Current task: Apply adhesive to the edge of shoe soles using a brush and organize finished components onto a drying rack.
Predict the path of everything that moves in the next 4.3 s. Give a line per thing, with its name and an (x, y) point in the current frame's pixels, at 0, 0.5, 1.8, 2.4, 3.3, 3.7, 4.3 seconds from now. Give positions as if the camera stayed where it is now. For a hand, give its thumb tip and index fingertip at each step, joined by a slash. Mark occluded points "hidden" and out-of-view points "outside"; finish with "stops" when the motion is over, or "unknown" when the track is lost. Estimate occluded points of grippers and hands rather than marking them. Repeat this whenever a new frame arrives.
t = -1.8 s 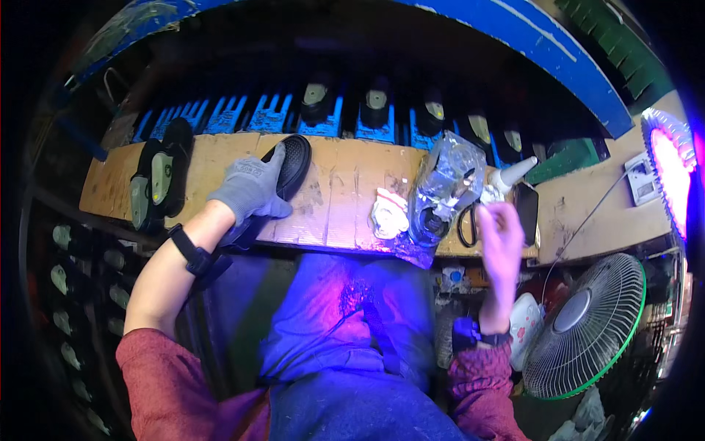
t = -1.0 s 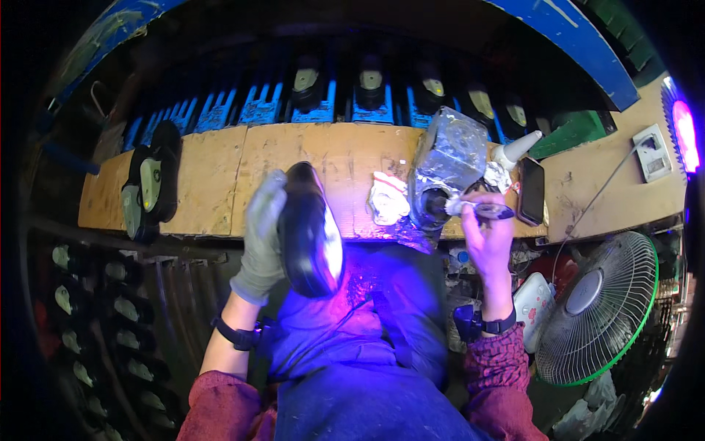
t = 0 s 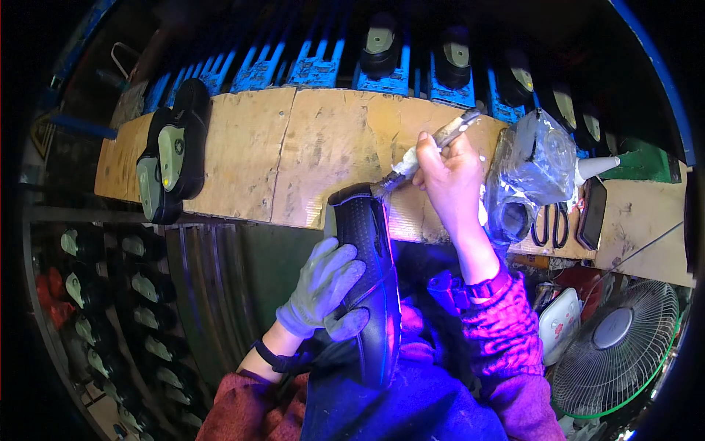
black shoe on a last: (367, 284) (371, 283) (403, 283) (392, 272) (377, 241) (388, 247) (392, 248)
glue brush with wrapped handle: (427, 152) (445, 249) (568, 318) (538, 239) (555, 234) (465, 248) (468, 218)
left hand: (363, 316)/(359, 264) (365, 308)/(359, 259) (388, 353)/(396, 258) (382, 345)/(396, 256) (344, 251)/(385, 246) (378, 257)/(403, 246) (390, 260)/(412, 252)
right hand: (421, 136)/(424, 141) (437, 230)/(441, 235) (561, 297)/(572, 290) (536, 211)/(530, 211) (549, 228)/(550, 230) (474, 229)/(475, 234) (468, 195)/(478, 200)

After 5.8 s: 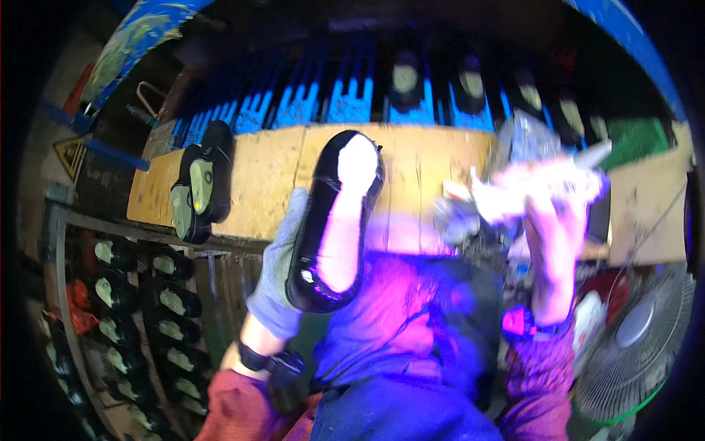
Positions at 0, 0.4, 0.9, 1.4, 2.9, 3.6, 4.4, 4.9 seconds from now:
black shoe on a last: (336, 220) (346, 83) (318, 94) stops
glue brush with wrapped handle: (529, 190) (558, 222) (533, 192) hidden hidden hidden hidden hidden
left hand: (322, 195)/(353, 181) (372, 75)/(345, 72) (347, 193)/(323, 178) (254, 394)/(254, 389) (287, 439)/(288, 438) (246, 425)/(238, 426) (88, 382)/(80, 380) (95, 406)/(87, 405)
right hand: (522, 191)/(525, 173) (562, 213)/(565, 214) (525, 188)/(532, 187) (413, 195)/(413, 176) (202, 191)/(185, 181) (201, 210)/(189, 193) (211, 212)/(198, 195) unknown

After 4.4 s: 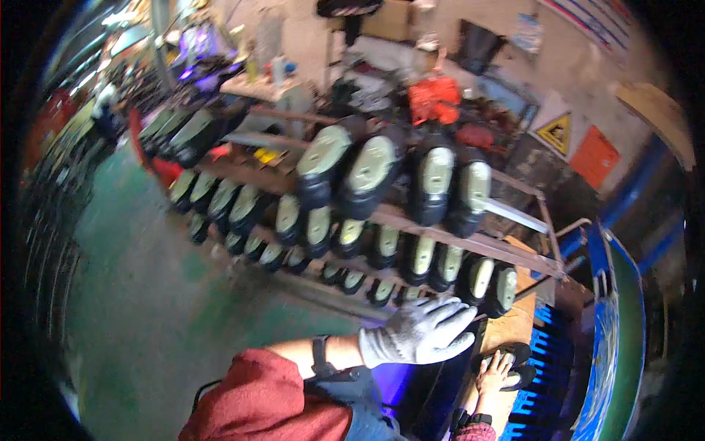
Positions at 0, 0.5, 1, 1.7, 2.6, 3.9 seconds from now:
left hand: (467, 336)/(470, 309) (447, 328)/(448, 300) (483, 308)/(485, 279) (328, 319)/(319, 300) outside/(198, 411) (273, 376)/(263, 370)

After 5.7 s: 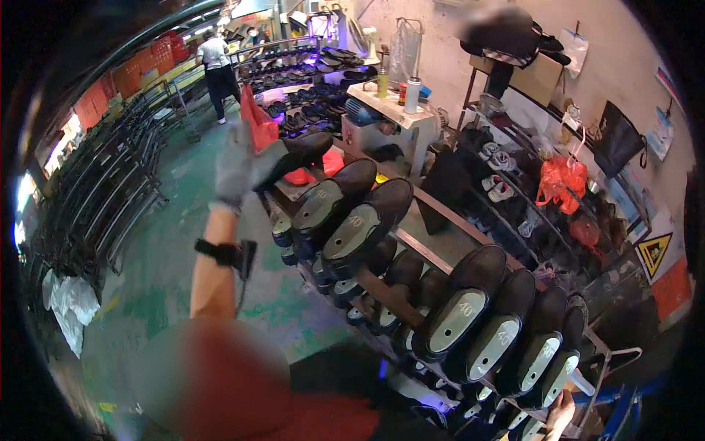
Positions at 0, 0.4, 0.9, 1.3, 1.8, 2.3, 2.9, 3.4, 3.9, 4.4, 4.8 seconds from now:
three black shoes on lasts: (328, 201) (329, 202) (389, 251) stops
bunch of four black shoes on lasts: (505, 400) (505, 400) (505, 400) (505, 400) (509, 389) (514, 386) outside outside outside stops
bunch of four black shoes on lasts: (433, 338) (433, 338) (433, 338) (433, 338) (433, 338) (433, 338) (433, 338) (433, 338) (433, 338) (422, 337) (414, 335)
left hand: (273, 151)/(250, 130) (288, 178)/(292, 168) (346, 239)/(337, 208) (352, 341)/(356, 337) (458, 370)/(461, 360) (463, 345)/(462, 341) (445, 405)/(454, 398) outside outside (389, 306)/(388, 297) (379, 282)/(378, 277)
right hand: (563, 392)/(558, 397) (562, 393)/(559, 394) (563, 383)/(563, 382) outside (533, 411)/(537, 408) (535, 401)/(533, 398) outside outside outside (503, 419)/(504, 411) (471, 347)/(472, 341)

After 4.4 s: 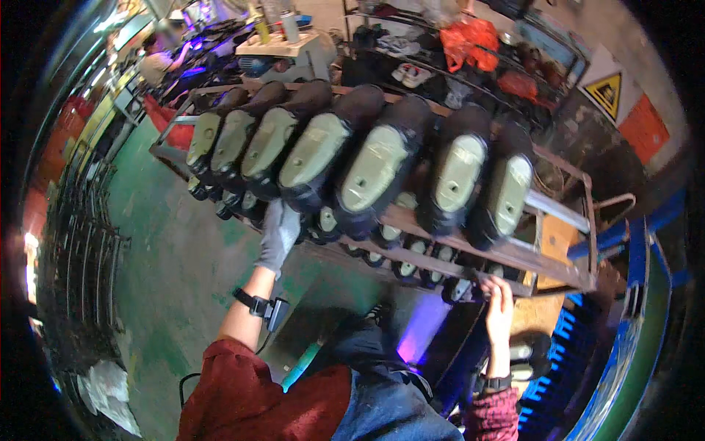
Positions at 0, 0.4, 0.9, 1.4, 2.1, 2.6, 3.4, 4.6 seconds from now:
bunch of four black shoes on lasts: (358, 226) (354, 227) (396, 281) (445, 343) (516, 414) (508, 405) stops
bunch of four black shoes on lasts: (229, 198) hidden hidden hidden hidden hidden (230, 180) (306, 252)
left hand: (298, 202)/(297, 196) (293, 189)/(293, 187) (286, 237)/(284, 231) (381, 318)/(393, 318) (545, 386)/(553, 359) (472, 358)/(473, 345) (207, 180)/(203, 170) (263, 242)/(252, 217)
right hand: (493, 291)/(491, 281) (421, 220)/(422, 215) (414, 238)/(413, 229) (459, 389)/(464, 373) outside outside (378, 252)/(373, 244) (366, 260)/(368, 255)

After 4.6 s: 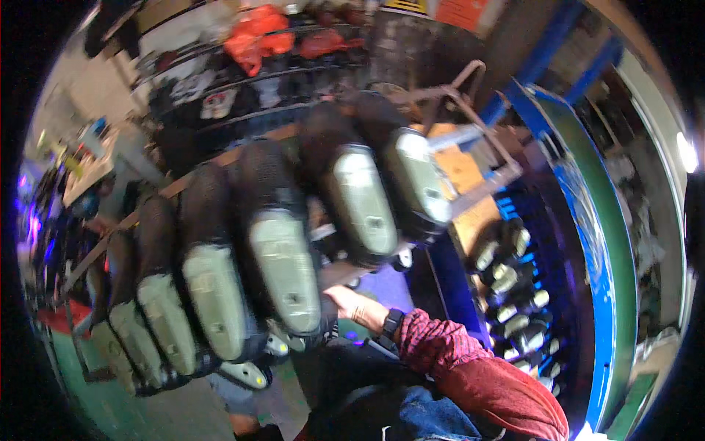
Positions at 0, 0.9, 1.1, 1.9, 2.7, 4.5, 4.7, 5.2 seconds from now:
bunch of four black shoes on lasts: (270, 347) (518, 254) (505, 253) (505, 242) stops
crumpled white rag: hidden hidden hidden hidden (511, 382) (511, 382) (514, 379) (493, 385)
left hand: (234, 374)/(204, 361) (523, 209)/(527, 212) (502, 198)/(490, 194) (400, 227)/(377, 226) (411, 291)/(411, 277) (531, 375)/(540, 367) (527, 373)/(539, 358) (527, 375)/(533, 360)
right hand: (315, 304)/(310, 297) (551, 295)/(545, 285) (542, 279)/(537, 275) (524, 332)/(525, 323) (441, 376)/(442, 372) (496, 410)/(501, 409) (509, 386)/(518, 384) (492, 393)/(498, 388)

